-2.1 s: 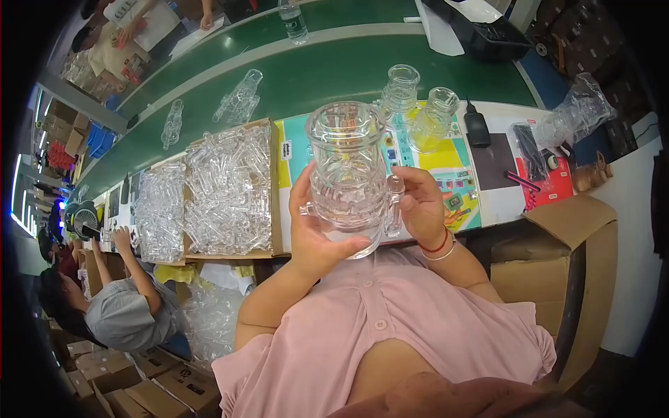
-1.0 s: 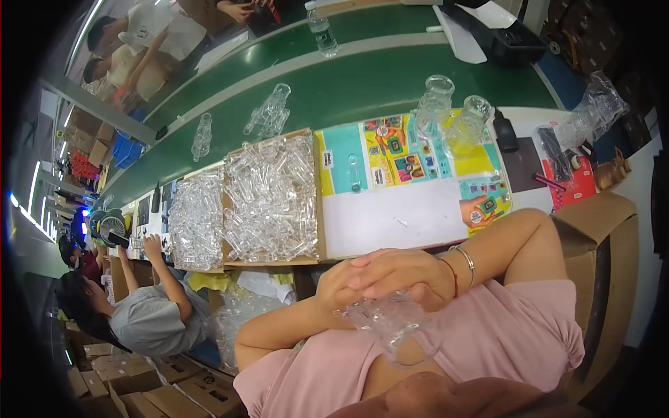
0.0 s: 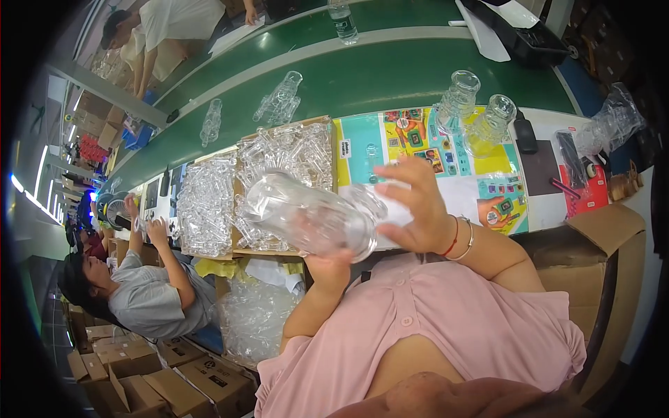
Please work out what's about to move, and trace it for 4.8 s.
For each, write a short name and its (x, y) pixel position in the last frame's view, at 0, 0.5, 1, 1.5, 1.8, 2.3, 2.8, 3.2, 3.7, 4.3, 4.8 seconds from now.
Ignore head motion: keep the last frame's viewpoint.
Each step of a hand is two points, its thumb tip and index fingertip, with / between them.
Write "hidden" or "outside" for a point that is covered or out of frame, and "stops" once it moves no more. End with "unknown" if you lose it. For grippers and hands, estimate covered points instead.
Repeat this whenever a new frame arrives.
clear plastic figurine body: (314, 217) (312, 216) (332, 218) (358, 213) (363, 214) (401, 251) (382, 209) (349, 215) (345, 227) (384, 252) (398, 254)
clear plastic figurine arm: (370, 204) (317, 243) (321, 251) (334, 262) (340, 263) (350, 283) (340, 261) (323, 256) (325, 261) (345, 270) (362, 276)
clear plastic figurine arm: (372, 162) (372, 162) (368, 158) (403, 207) (405, 217) (408, 229) (412, 242) (384, 204) (388, 213) (378, 208) hidden
left hand: (358, 254)/(324, 204) (303, 245)/(292, 205) (321, 245)/(298, 212) (362, 254)/(309, 208) (371, 257)/(316, 209) (382, 299)/(369, 244) (367, 253)/(356, 200) (367, 258)/(325, 205) (362, 265)/(321, 210) (370, 268)/(344, 225) (387, 289)/(392, 240)
right hand: (373, 224)/(379, 185) (355, 228)/(336, 214) (370, 161)/(372, 142) (413, 179)/(377, 186) (411, 202)/(383, 200) (416, 264)/(363, 234) (390, 161)/(358, 178) (402, 205)/(384, 183) (399, 218)/(389, 202) (398, 217)/(393, 207) (423, 252)/(371, 243)

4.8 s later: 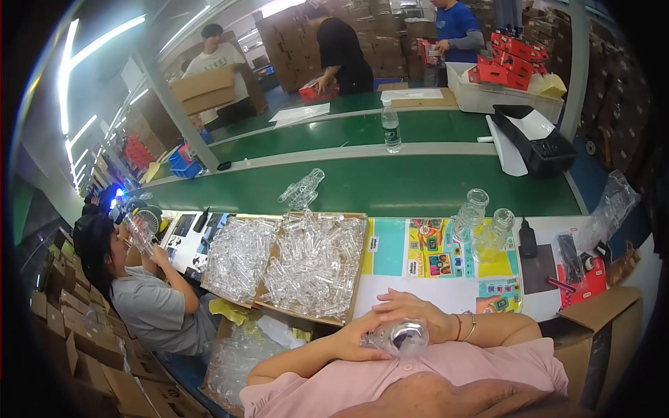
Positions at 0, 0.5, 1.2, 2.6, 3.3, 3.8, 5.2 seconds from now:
clear plastic figurine body: (400, 338) (422, 287) (396, 262) (408, 188) stops
black glue bottle: (528, 240) (528, 240) (528, 240) (528, 240) (528, 240) (529, 244) (513, 223)
clear plastic figurine arm: hidden hidden hidden (245, 287) (220, 259) (265, 256) (394, 298)
left hand: (387, 356)/(399, 318) (412, 306)/(408, 278) (381, 267)/(374, 241) (253, 280)/(249, 282) (231, 256)/(214, 252) (255, 256)/(250, 246) (389, 299)/(382, 278)
right hand: (422, 323)/(383, 314) (496, 266)/(485, 249) (417, 286)/(410, 276) (439, 281)/(438, 265) (501, 269)/(505, 257) (536, 243)/(550, 244) (533, 225)/(522, 221)

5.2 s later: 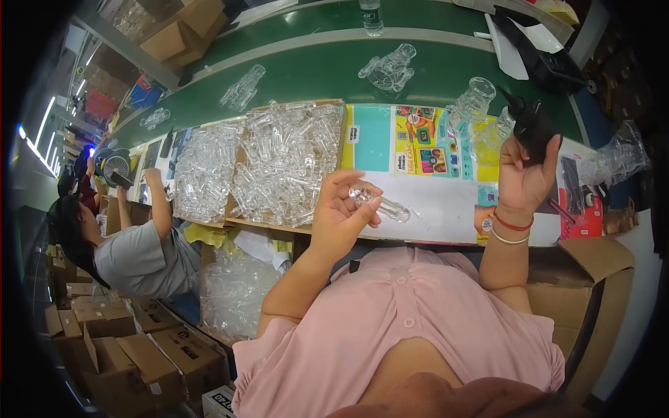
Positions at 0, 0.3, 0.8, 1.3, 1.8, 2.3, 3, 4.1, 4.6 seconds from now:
black glue bottle: (533, 127) (497, 150) (455, 207) (451, 230) (452, 216) (445, 246) (454, 271) (465, 224) (486, 168)
clear plastic figurine arm: (380, 204) (396, 208) (390, 201) (389, 204) (390, 203) (375, 202) (377, 228) (386, 206) (351, 134)
left hand: (375, 205)/(365, 177) (385, 222)/(378, 195) (381, 231)/(366, 205) (380, 236)/(363, 210) (378, 233)/(366, 211) (371, 227)/(367, 205) (383, 251)/(367, 214) (384, 220)/(375, 198) (370, 153)/(363, 135)
right hand: (555, 138)/(542, 128) (533, 141)/(507, 123) (470, 216)/(466, 172) (449, 247)/(461, 200) (456, 224)/(459, 188) (437, 274)/(454, 223) (452, 307)/(472, 258) (475, 245)/(480, 196) (508, 162)/(498, 151)

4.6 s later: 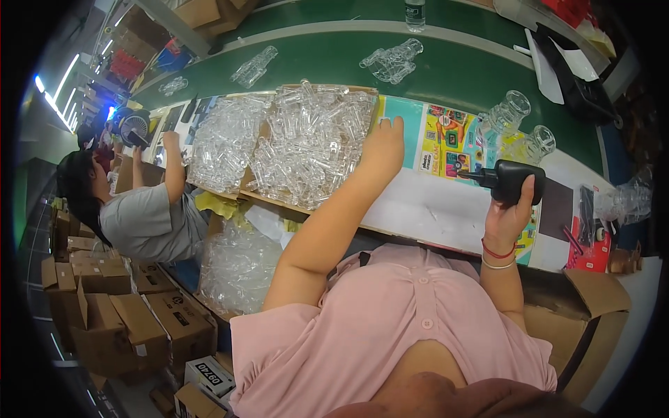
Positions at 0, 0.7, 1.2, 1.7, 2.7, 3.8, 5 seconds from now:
black glue bottle: (512, 182) (514, 189) (516, 192) (518, 191) (488, 248) (447, 284) (433, 265)
clear plastic figurine arm: (384, 123) (379, 141) stops
clear plastic figurine arm: hidden (354, 129) (411, 183) (409, 194) (435, 194) (419, 189) (394, 172)
left hand: (399, 146)/(395, 126) (341, 140)/(333, 123) (414, 191)/(421, 170) (398, 205)/(398, 192) (409, 225)/(397, 197) (395, 217)/(394, 192) (386, 203)/(383, 187)
right hand: (535, 180)/(527, 167) (539, 184)/(528, 172) (542, 190)/(532, 175) (542, 187)/(532, 173) (487, 260)/(511, 223) (456, 290)/(464, 274) (445, 276)/(447, 263)

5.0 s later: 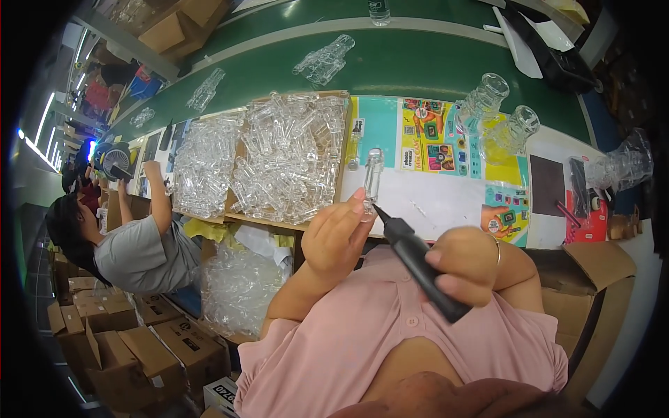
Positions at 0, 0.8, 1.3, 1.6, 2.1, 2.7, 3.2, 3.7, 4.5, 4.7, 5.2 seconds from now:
clear plastic figurine body: (511, 132) (511, 132) (511, 132) (511, 145) (473, 154) (403, 177) (391, 259) (351, 198) (304, 202) stops
black glue bottle: (425, 272) (405, 124) stops
clear plastic figurine arm: (355, 147) (355, 147) (355, 147) (355, 147) (355, 147) (355, 147) (355, 147) (355, 147) (355, 147) (356, 148) (389, 183)
clear plastic figurine arm: (372, 182) (381, 187) (560, 175) (568, 188) (531, 187) (454, 200) hidden hidden (320, 239) (312, 243) (308, 245)
left hand: (369, 214)/(362, 201) (376, 196)/(373, 176) (492, 164)/(478, 131) (500, 170)/(485, 136) (465, 211)/(442, 140) (415, 235)/(388, 161) (389, 282)/(391, 212) (378, 252)/(364, 193) (305, 229)/(314, 198) (309, 230)/(310, 200) (311, 231)/(312, 192)
right hand: (438, 284)/(437, 274) (416, 144)/(424, 128) (567, 180)/(567, 156) (574, 190)/(577, 174) (539, 188)/(535, 158) (448, 207)/(458, 171) (457, 247)/(416, 188) (388, 172)/(369, 164) (359, 157)/(361, 145) (356, 147)/(361, 125) (395, 157)/(370, 152)

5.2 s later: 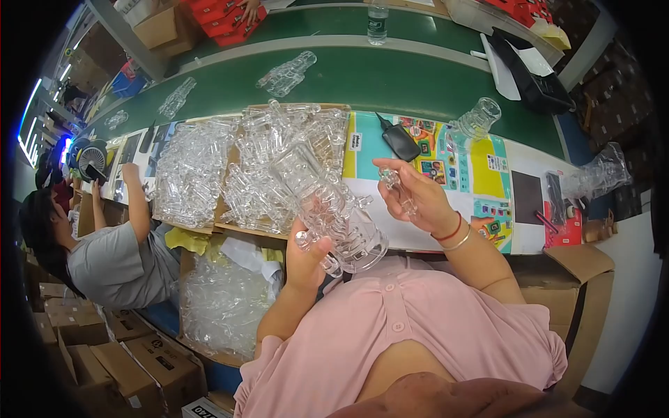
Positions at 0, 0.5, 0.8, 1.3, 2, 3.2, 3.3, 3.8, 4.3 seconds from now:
clear plastic figurine body: (330, 209) (356, 208) (356, 214) (421, 330) (372, 115) (387, 79) stops
black glue bottle: (399, 140) (399, 140) (399, 140) (399, 140) (399, 140) (399, 140) (399, 140) (397, 137) (429, 169)
clear plastic figurine arm: (398, 192) (404, 208) (411, 222) (408, 170) (404, 128) (411, 88) stops
clear plastic figurine arm: (319, 254) (339, 255) (335, 256) (376, 334) (357, 139) (369, 87) stops
clear plastic figurine arm: hidden hidden hidden hidden hidden hidden hidden (169, 194) (324, 185)
left hand: (326, 239)/(319, 201) (356, 246)/(339, 197) (358, 258)/(340, 202) (389, 324)/(401, 289) (322, 173)/(295, 145) (186, 173)/(181, 178) (175, 185)/(170, 193) (172, 198)/(167, 198) (305, 200)/(301, 179)
right hand: (404, 168)/(377, 162) (409, 205)/(395, 181) (424, 213)/(407, 172) (452, 301)/(400, 294) (414, 126)/(402, 130) (428, 175)/(432, 154) (417, 164)/(424, 145) (395, 144)/(409, 132) (434, 185)/(450, 147)

